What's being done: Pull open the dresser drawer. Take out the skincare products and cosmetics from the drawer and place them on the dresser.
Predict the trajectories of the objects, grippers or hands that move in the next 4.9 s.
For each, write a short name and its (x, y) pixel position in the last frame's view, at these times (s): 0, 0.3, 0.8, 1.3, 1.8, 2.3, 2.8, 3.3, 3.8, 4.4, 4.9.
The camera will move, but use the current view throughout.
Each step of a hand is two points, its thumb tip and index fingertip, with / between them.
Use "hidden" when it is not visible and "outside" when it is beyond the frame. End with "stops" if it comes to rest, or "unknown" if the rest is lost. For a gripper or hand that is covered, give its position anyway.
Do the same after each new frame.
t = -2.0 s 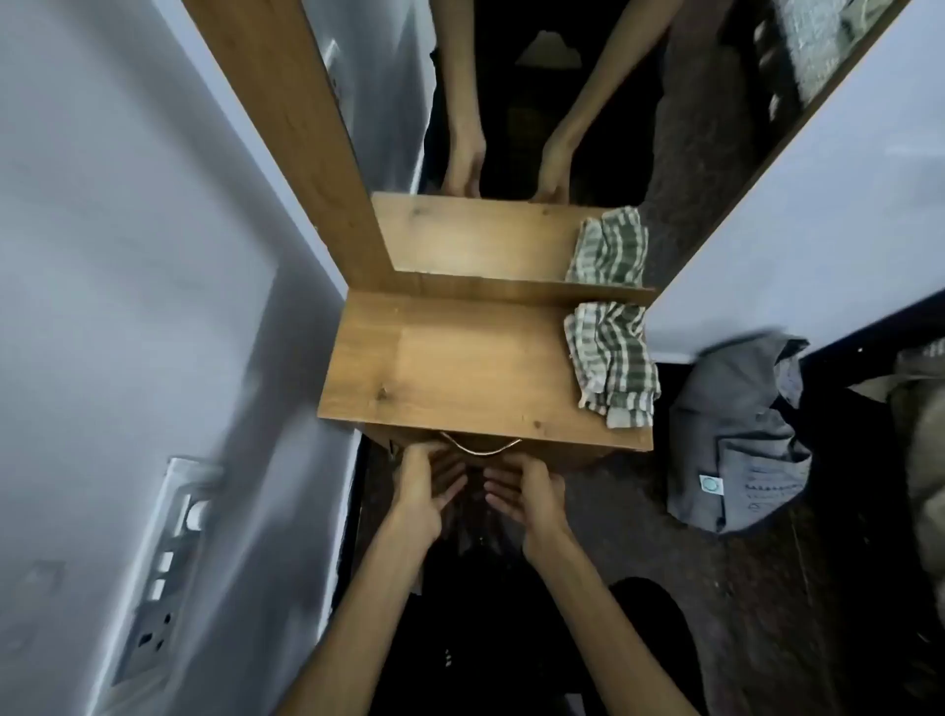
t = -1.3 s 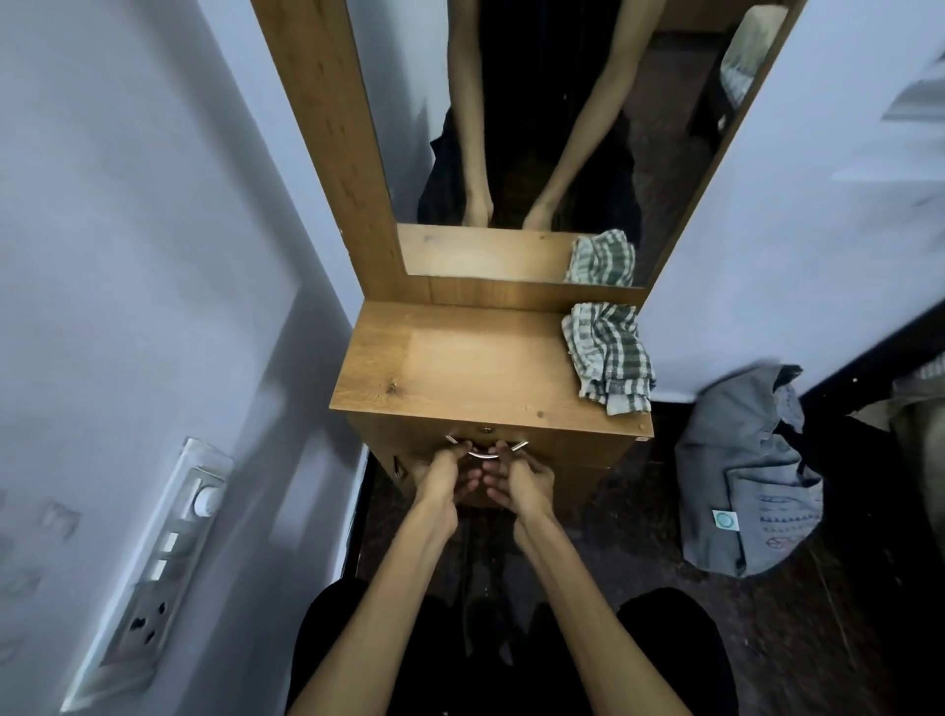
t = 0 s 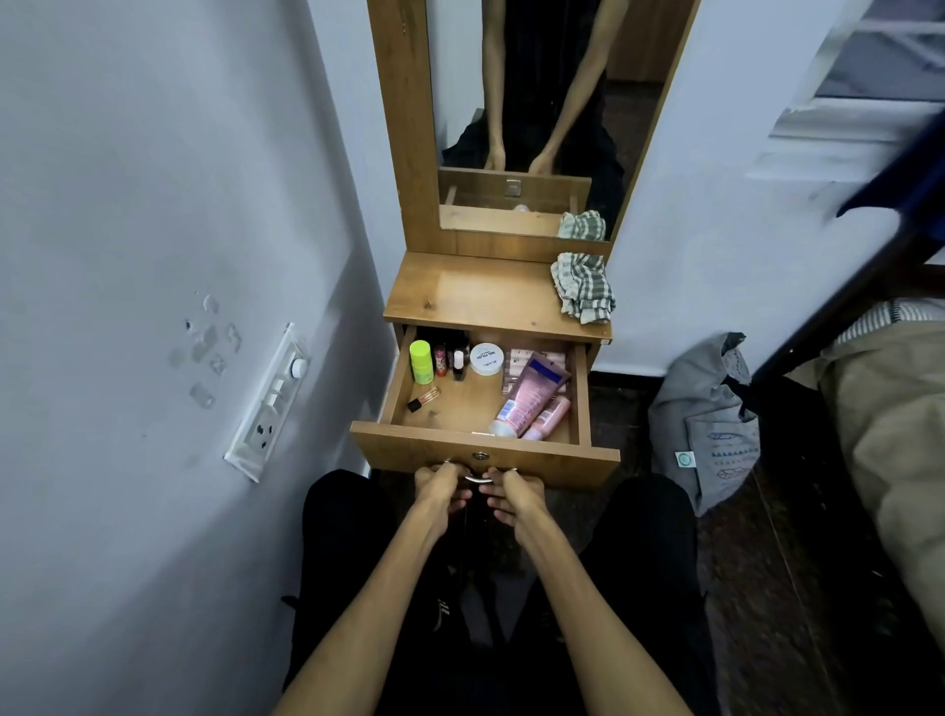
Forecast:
pink lotion tube: (529, 396) (529, 396) (529, 396) (529, 396) (535, 400) (533, 391) (537, 312) (533, 273) (544, 231) stops
left hand: (466, 472)/(460, 475) (465, 493)/(458, 494) (464, 497)/(461, 500) (454, 451)/(452, 458) (531, 429)/(506, 424) (523, 423)/(495, 416) (536, 355)/(514, 345) (551, 321)/(521, 293) (530, 278)/(527, 233) (524, 288)/(525, 240) (506, 299)/(519, 283)
right hand: (494, 473)/(485, 476) (494, 493)/(484, 498) (490, 498)/(484, 506) (497, 473)/(488, 486) (548, 422)/(545, 430) (547, 416)/(549, 424) (529, 348)/(533, 348) (537, 298)/(541, 296) (530, 259)/(556, 247) (529, 250)/(553, 240) (548, 291)/(545, 282)

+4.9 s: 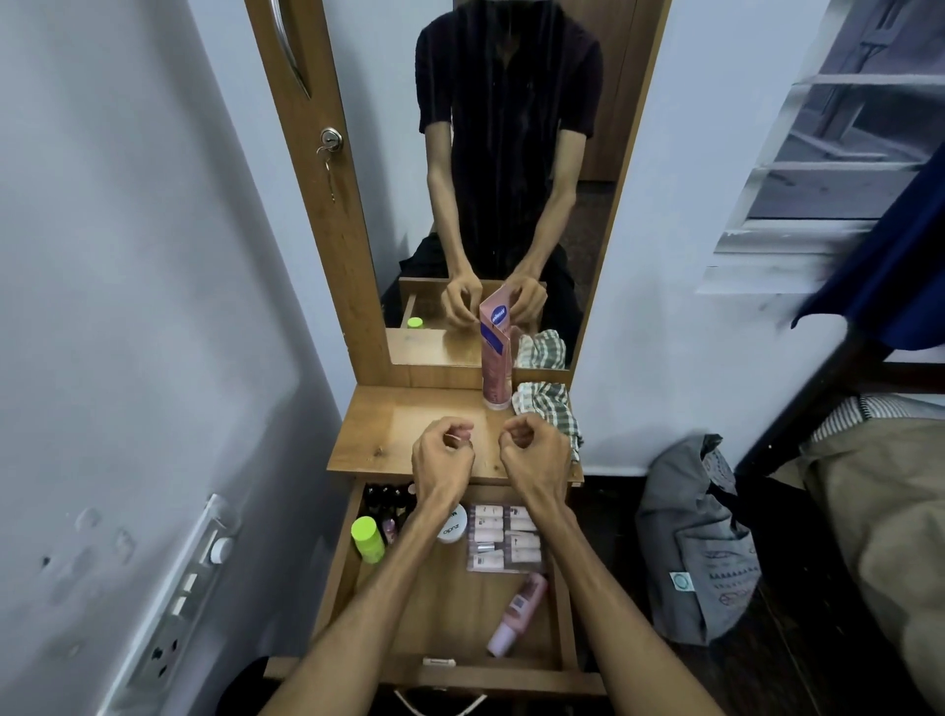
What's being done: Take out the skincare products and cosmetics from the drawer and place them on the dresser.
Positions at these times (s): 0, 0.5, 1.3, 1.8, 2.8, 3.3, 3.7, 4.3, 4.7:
clear pink cosmetics case: (505, 537) (505, 537) (503, 535) (492, 540) (443, 430) (440, 420) (445, 412) stops
left hand: (462, 448)/(476, 430) (484, 556)/(463, 558) (481, 555)/(482, 548) (466, 555)/(466, 554) (407, 448)/(402, 438) (406, 433)/(403, 427) (414, 426)/(416, 421) (416, 422)/(415, 411) (409, 430)/(400, 414)
right hand: (507, 440)/(503, 430) (515, 549)/(515, 540) (517, 560)/(517, 558) (531, 542)/(538, 538) (467, 444)/(473, 430) (458, 434)/(464, 420) (465, 424)/(468, 413) (467, 433)/(475, 431) (467, 444)/(472, 434)

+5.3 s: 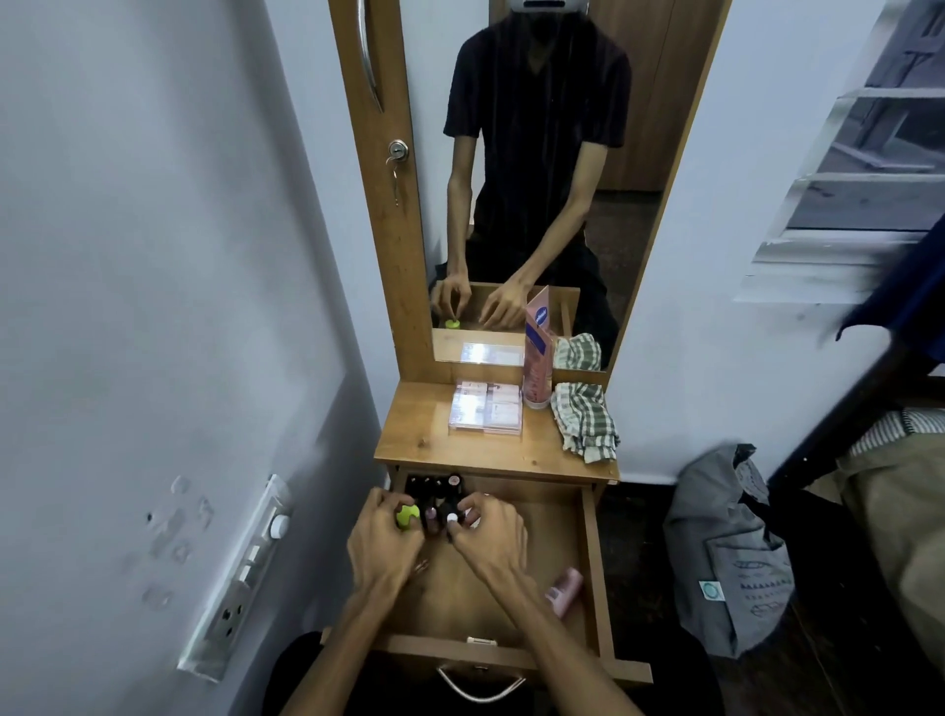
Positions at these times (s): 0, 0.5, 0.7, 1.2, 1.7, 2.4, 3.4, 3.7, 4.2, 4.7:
neon green stick container: (408, 515) (408, 522) (409, 526) (400, 482) (440, 378) (532, 404) stops
round white jar: (472, 512) (472, 512) (472, 512) (472, 512) (472, 512) (472, 512) (485, 512) (489, 512) (522, 471) (537, 448)
left hand: (416, 521)/(415, 507) (419, 528)/(410, 508) (419, 533)/(415, 516) (405, 484)/(400, 461) (445, 371)/(439, 354) (541, 404)/(528, 381) (486, 425)/(490, 417) (464, 464)/(473, 455) (476, 470)/(485, 461) (516, 462)/(514, 442)
right hand: (454, 516)/(459, 507) (452, 523)/(452, 512) (455, 527)/(454, 518) (464, 533)/(460, 526) stops

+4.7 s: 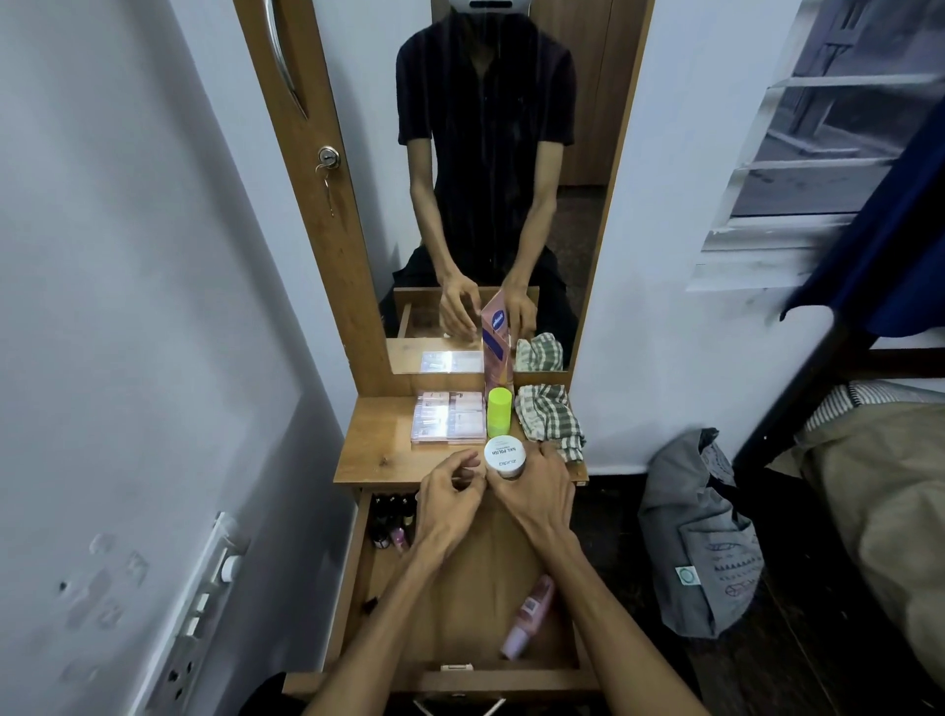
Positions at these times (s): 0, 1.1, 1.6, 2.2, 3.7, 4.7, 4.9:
pink bottle with pale cap: (529, 617) (526, 631) (521, 604) (488, 445) (474, 430) stops
left hand: (482, 475)/(480, 453) (532, 623)/(496, 613) (526, 600)/(501, 596) (446, 509)/(454, 501) (376, 574)/(387, 552) (370, 518)/(374, 488) (370, 520)/(374, 489)
right hand: (488, 468)/(518, 446) (524, 616)/(517, 581) (517, 595)/(518, 587) (475, 447)/(493, 450) (426, 568)/(442, 571) (424, 509)/(434, 498) (433, 517)/(437, 506)

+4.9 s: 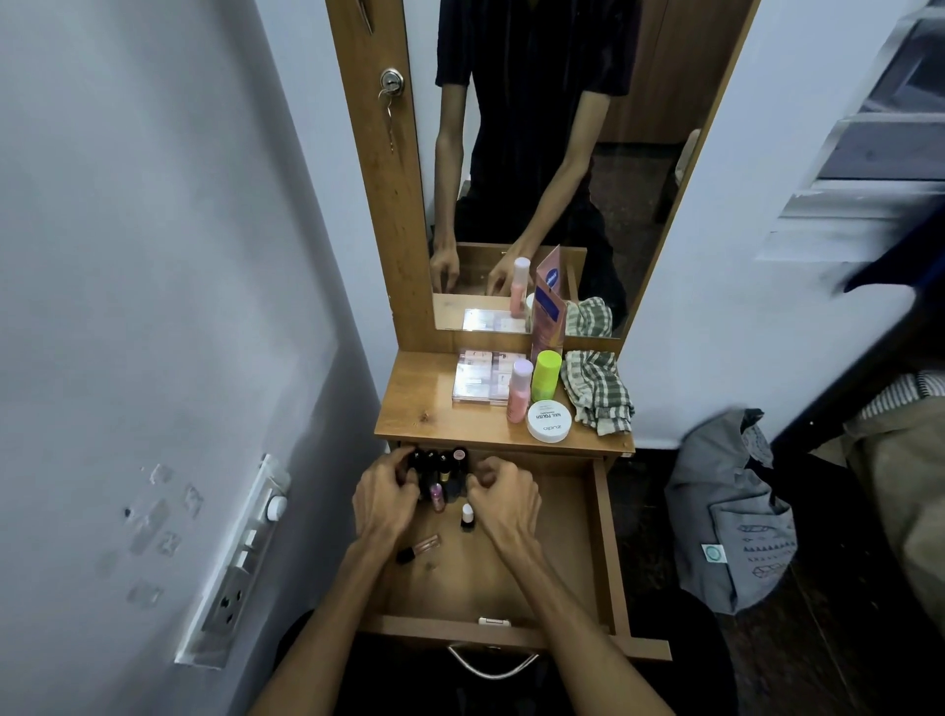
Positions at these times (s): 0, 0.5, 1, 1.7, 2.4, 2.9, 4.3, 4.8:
beige nail polish, black cap: (413, 464) (410, 463) (398, 458) (407, 354) (409, 343) stops
green nail polish, black cap: (433, 465) (433, 465) (433, 465) (434, 464) (434, 462) (433, 455) (422, 338) (420, 343)
left hand: (410, 473)/(415, 443) (410, 466)/(413, 448) (402, 459)/(408, 441) (399, 344)/(400, 335) (404, 331)/(403, 320) (388, 346)/(390, 327) (436, 462)/(442, 439) (442, 459)/(446, 445)
right hand: (473, 476)/(476, 465) (480, 491)/(474, 485) (477, 485)/(472, 476) (435, 460)/(442, 444) (429, 454)/(435, 451) (421, 446)/(427, 439) (417, 330)/(420, 327) (415, 334)/(422, 326)

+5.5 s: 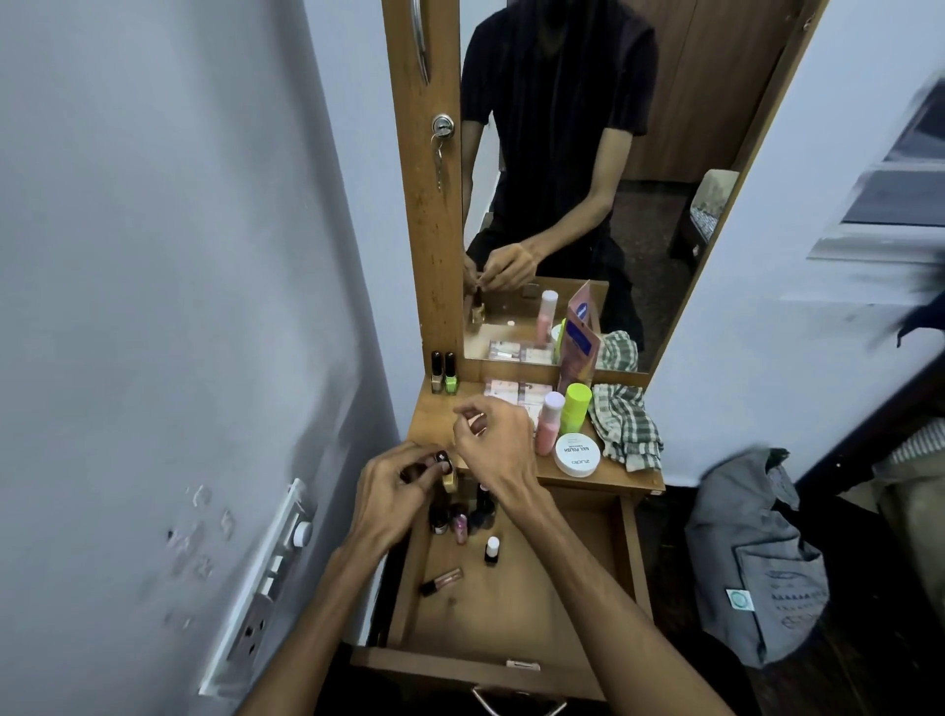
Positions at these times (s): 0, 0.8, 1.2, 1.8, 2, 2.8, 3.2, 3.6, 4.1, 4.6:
small dark bottle with white cap: (492, 551) (492, 551) (492, 551) (492, 551) (492, 551) (492, 551) (492, 551) (492, 551) (495, 548) (510, 540)
orange nail polish, black cap: (447, 472) (468, 371) stops
black lipstick with pink top: (484, 497) (484, 497) (484, 497) (484, 497) (484, 497) (484, 497) (483, 491) (483, 491) (476, 476) (465, 394)
left hand: (445, 467)/(446, 451) (446, 397)/(453, 382) (464, 482)/(468, 474) (482, 491)/(481, 478) (472, 497)/(471, 489) (468, 492)/(463, 485) (484, 484)/(468, 485) (491, 490)/(478, 489) (492, 476)/(478, 469) (475, 392)/(459, 380)
right hand: (464, 419)/(454, 408) (467, 376)/(464, 362) (471, 377)/(462, 366) (461, 380)/(465, 356) (469, 394)/(465, 380) (481, 502)/(495, 509) (489, 494)/(494, 513) (498, 516)/(499, 514) (493, 544)/(501, 535) (507, 543)/(515, 547)

